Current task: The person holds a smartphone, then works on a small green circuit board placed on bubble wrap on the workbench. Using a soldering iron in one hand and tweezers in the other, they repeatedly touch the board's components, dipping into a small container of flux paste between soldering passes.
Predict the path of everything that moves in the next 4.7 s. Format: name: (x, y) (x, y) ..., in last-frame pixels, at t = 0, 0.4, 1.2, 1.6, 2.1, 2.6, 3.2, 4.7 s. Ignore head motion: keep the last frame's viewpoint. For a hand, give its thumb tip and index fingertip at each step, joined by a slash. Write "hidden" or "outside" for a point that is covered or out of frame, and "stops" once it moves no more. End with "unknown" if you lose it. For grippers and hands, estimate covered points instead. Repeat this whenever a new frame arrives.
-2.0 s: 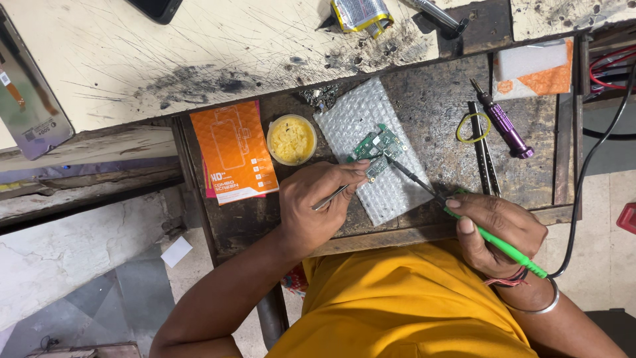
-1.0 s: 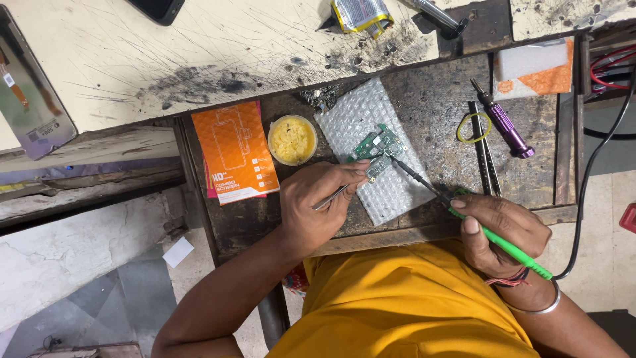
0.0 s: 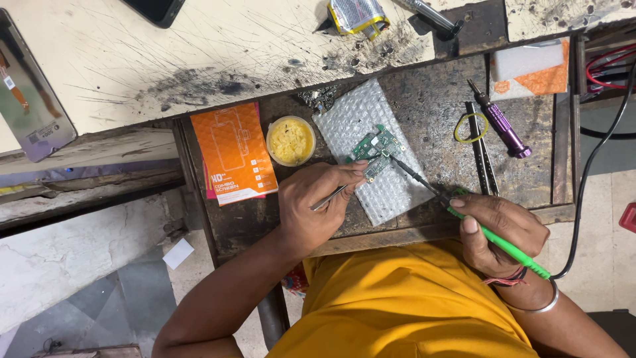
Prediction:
right hand: (467, 210)/(463, 203) (467, 211)/(463, 205) (482, 217)/(474, 202) (482, 218)/(472, 205) (477, 221)/(469, 209) (473, 217)/(466, 208) stops

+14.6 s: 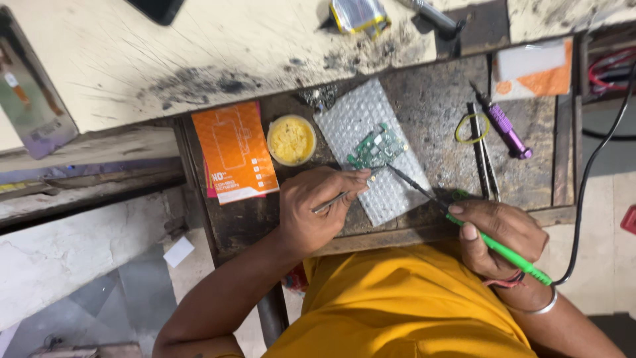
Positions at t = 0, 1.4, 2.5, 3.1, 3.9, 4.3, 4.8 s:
green-handled soldering iron: (469, 227) (458, 183) (479, 226) (473, 225) stops
curved metal tweezers: (344, 194) (344, 164) (346, 188) stops
left hand: (358, 187)/(357, 187) (363, 163)/(358, 157) (360, 183)/(360, 183) stops
right hand: (468, 218)/(463, 209) (463, 179)/(454, 168) (481, 218)/(472, 205) (473, 217)/(467, 206) stops

